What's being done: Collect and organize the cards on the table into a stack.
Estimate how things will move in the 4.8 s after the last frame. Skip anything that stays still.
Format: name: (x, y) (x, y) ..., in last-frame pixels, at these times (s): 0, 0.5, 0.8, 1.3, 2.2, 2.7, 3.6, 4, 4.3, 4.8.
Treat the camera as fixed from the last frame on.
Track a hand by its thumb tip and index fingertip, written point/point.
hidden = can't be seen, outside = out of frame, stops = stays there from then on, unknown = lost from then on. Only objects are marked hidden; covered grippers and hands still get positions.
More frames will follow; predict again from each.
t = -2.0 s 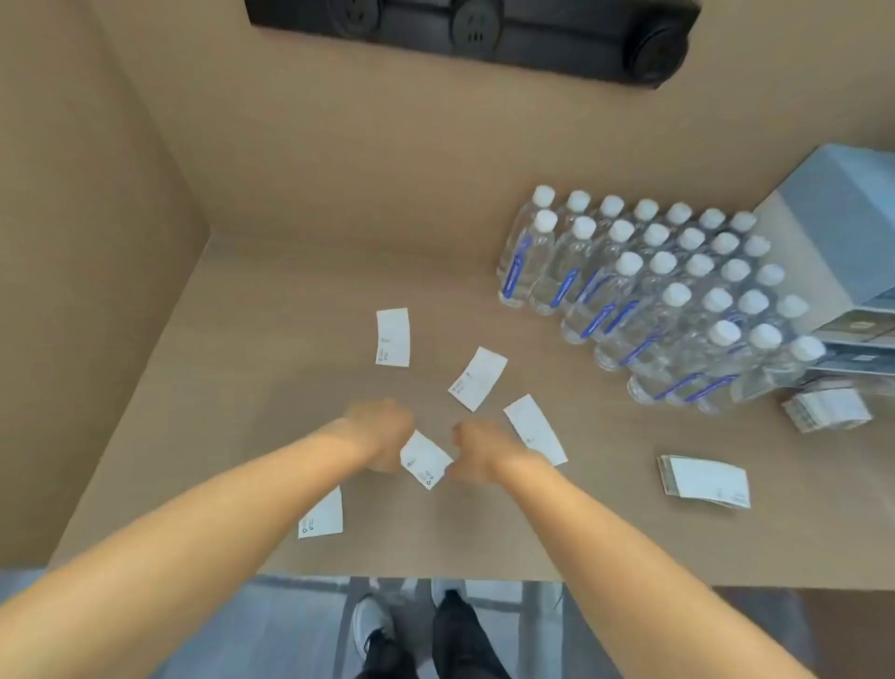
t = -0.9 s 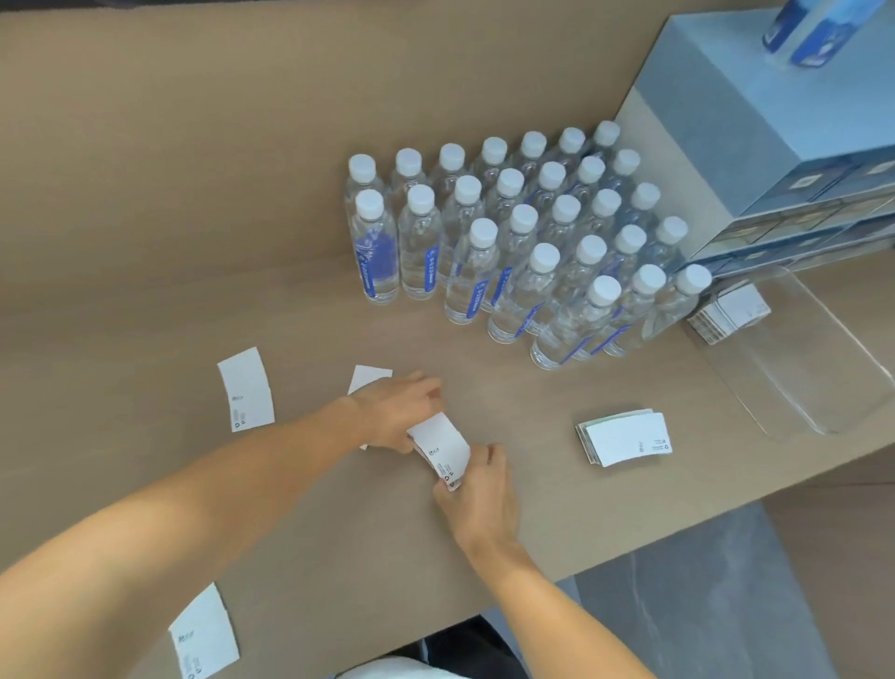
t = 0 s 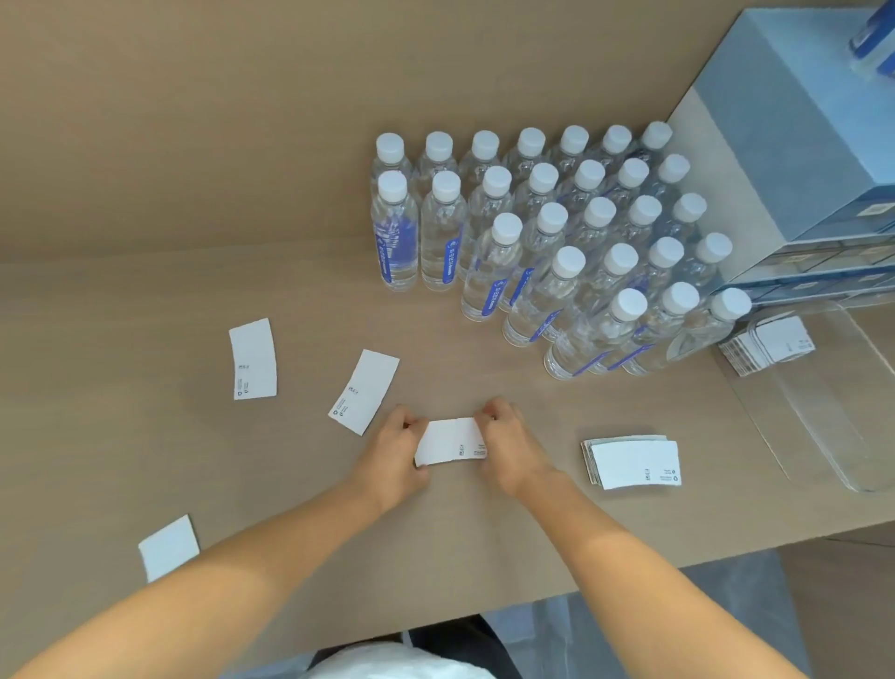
white printed card: (364, 391) (364, 391) (364, 391) (371, 386) (363, 394) (422, 402) (454, 442) (452, 443) stops
left hand: (418, 460)/(423, 429) (370, 432)/(371, 402) (304, 386)/(309, 373) (357, 424)/(344, 401) (325, 378)/(324, 377) (405, 438)/(388, 390) (420, 467)/(415, 445) (409, 463)/(413, 445) stops
right hand: (492, 441)/(479, 422) (484, 416)/(485, 397) (395, 395)/(394, 372) (379, 386)/(385, 365) (367, 400)/(369, 392) (462, 433)/(458, 377) (492, 436)/(492, 436) (498, 449)/(488, 426) (494, 450)/(486, 429) (496, 448)/(483, 436)

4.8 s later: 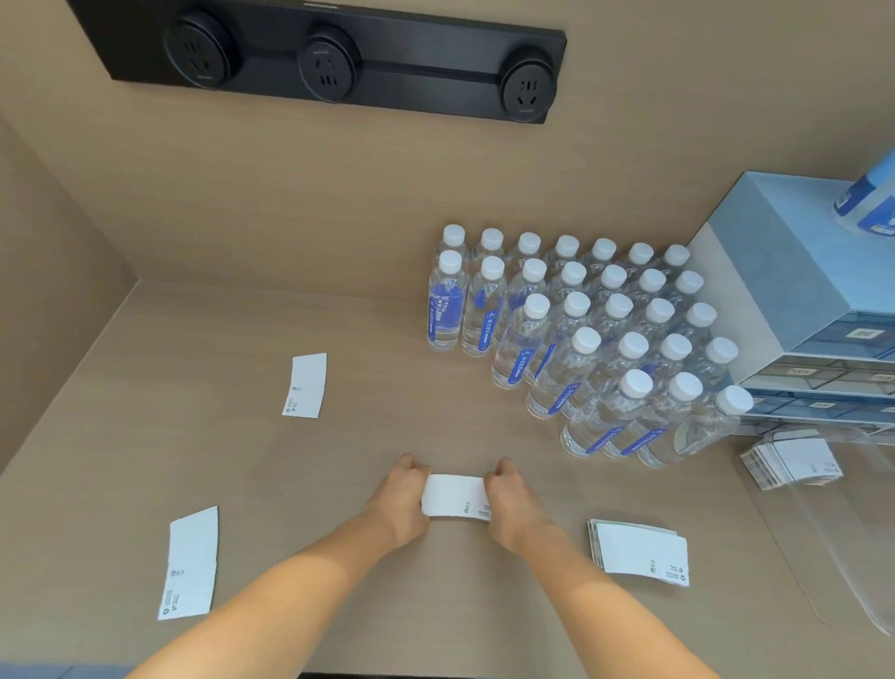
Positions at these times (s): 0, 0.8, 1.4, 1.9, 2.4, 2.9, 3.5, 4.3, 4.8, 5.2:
white printed card: (305, 385) (306, 383) (306, 385) (300, 397) (327, 438) (463, 486) (467, 495) (468, 496) (468, 498) (447, 506)
left hand: (417, 505)/(425, 493) (282, 398)/(309, 382) (273, 357)/(320, 349) (272, 373)/(294, 370) (295, 451)/(300, 429) (432, 506)/(433, 476) (433, 509)/(438, 491) (428, 509)/(430, 485) (426, 514)/(431, 491) (377, 516)/(372, 493)
right hand: (503, 507)/(492, 492) (345, 427)/(362, 420) (282, 411)/(312, 403) (303, 429)/(317, 408) (354, 463)/(357, 434) (492, 513)/(483, 476) (510, 510)/(490, 489) (508, 505)/(494, 490) (510, 509)/(493, 486) (449, 486)/(455, 475)

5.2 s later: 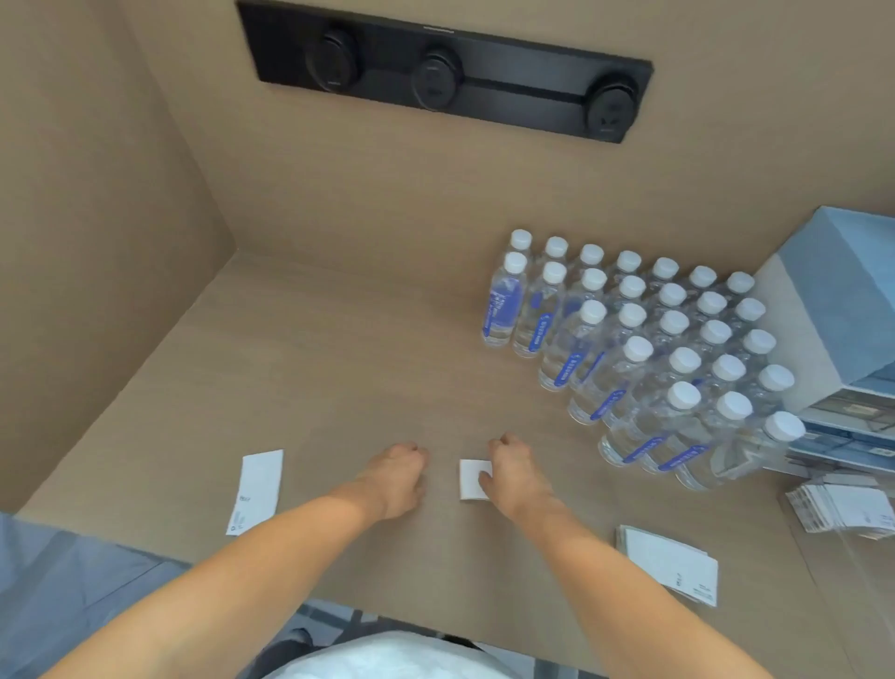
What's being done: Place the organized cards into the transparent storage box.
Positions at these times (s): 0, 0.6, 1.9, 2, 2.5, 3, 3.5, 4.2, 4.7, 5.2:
white printed card: (256, 491) (256, 491) (287, 510) (298, 518) (424, 503) (498, 479) (498, 486) stops
left hand: (420, 482)/(418, 462) (225, 469)/(244, 454) (243, 521)/(259, 492) (256, 533)/(271, 500) (390, 518)/(393, 487) (476, 488)/(476, 459) (471, 497)/(475, 475) (459, 427)/(462, 469) (453, 430)/(446, 468) (484, 498)/(474, 446)
right hand: (489, 467)/(495, 459) (291, 481)/(305, 472) (316, 536)/(320, 505) (330, 540)/(332, 508) (461, 530)/(461, 499) (539, 497)/(531, 474) (538, 499)/(522, 478) (529, 473)/(530, 469) (540, 473)/(541, 474) (522, 514)/(525, 477)

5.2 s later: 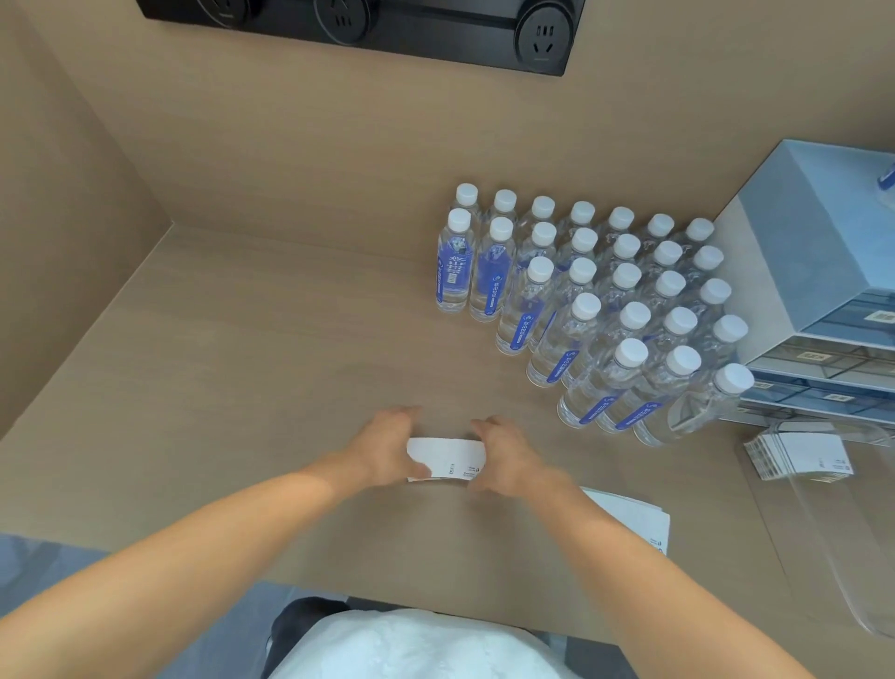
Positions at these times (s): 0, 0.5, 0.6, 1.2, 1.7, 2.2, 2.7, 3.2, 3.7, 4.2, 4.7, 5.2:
white printed card: (446, 458) (445, 458) (446, 459) (445, 466) (487, 495) (593, 526) (665, 514) (631, 515) (628, 520) (623, 517) (621, 516) (632, 521)
stack of white cards: (632, 519) (632, 519) (632, 519) (632, 519) (632, 519) (632, 519) (632, 519) (632, 519) (622, 542) (618, 538) (616, 538) (627, 540)
left hand: (431, 469)/(423, 417) (409, 467)/(413, 449) (409, 468)/(412, 452) (408, 486)/(408, 453) (444, 504)/(448, 466) (546, 531)/(552, 487) (624, 532)/(618, 489) (597, 539)/(583, 501) (596, 538)/(590, 499) (587, 538)/(585, 499) (604, 547)/(592, 492) (577, 438)/(582, 509)
right hand: (471, 483)/(476, 445) (481, 472)/(475, 447) (480, 472)/(475, 447) (479, 489)/(480, 460) (527, 540)/(531, 507) (629, 579)/(647, 543) (699, 548)/(703, 514) (669, 553)/(671, 519) (664, 553)/(664, 520) (661, 557)/(655, 517) (651, 556)/(649, 502) (678, 473)/(669, 498)

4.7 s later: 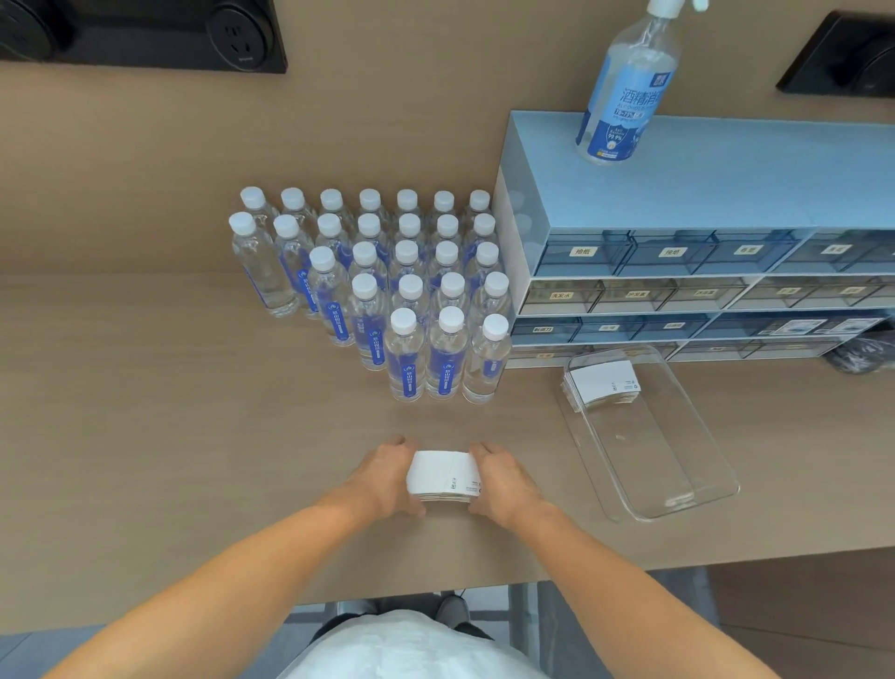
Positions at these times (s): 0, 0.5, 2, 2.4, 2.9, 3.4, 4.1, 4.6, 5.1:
white printed card: (443, 473) (444, 475) (446, 476) (445, 476) (445, 479) (467, 496) (610, 409) (664, 411) (641, 422)
stack of white cards: (443, 494) (444, 493) (448, 492) (446, 494) (446, 497) (467, 513) (605, 428) (664, 428) (645, 440)
left hand: (425, 505)/(418, 457) (383, 410)/(410, 475) (425, 503)/(431, 447) (415, 491)/(424, 463) (425, 493)/(426, 467) (444, 511)/(447, 480) (579, 425)/(589, 391) (642, 435)/(636, 399) (630, 457)/(614, 418)
right hand: (470, 502)/(470, 454) (474, 422)/(477, 446) (466, 521)/(462, 462) (477, 488)/(460, 463) (471, 487)/(459, 466) (496, 508)/(482, 479) (635, 438)/(631, 404) (688, 432)/(676, 398) (673, 440)/(650, 409)

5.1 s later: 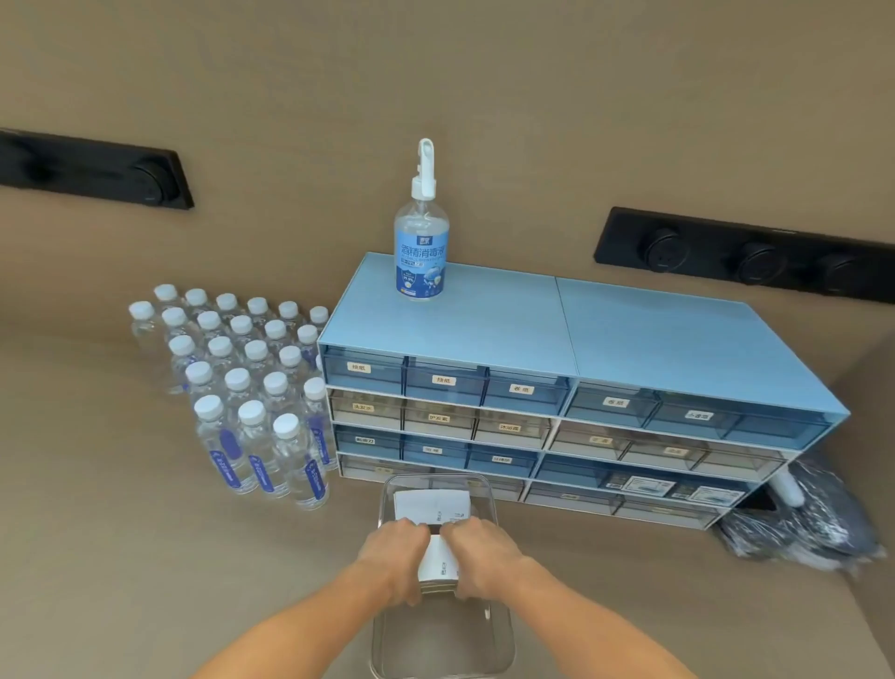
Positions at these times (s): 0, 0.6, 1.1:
white printed card: (438, 559) (439, 585) (439, 587)
stack of white cards: (438, 581) (440, 600) (439, 602)

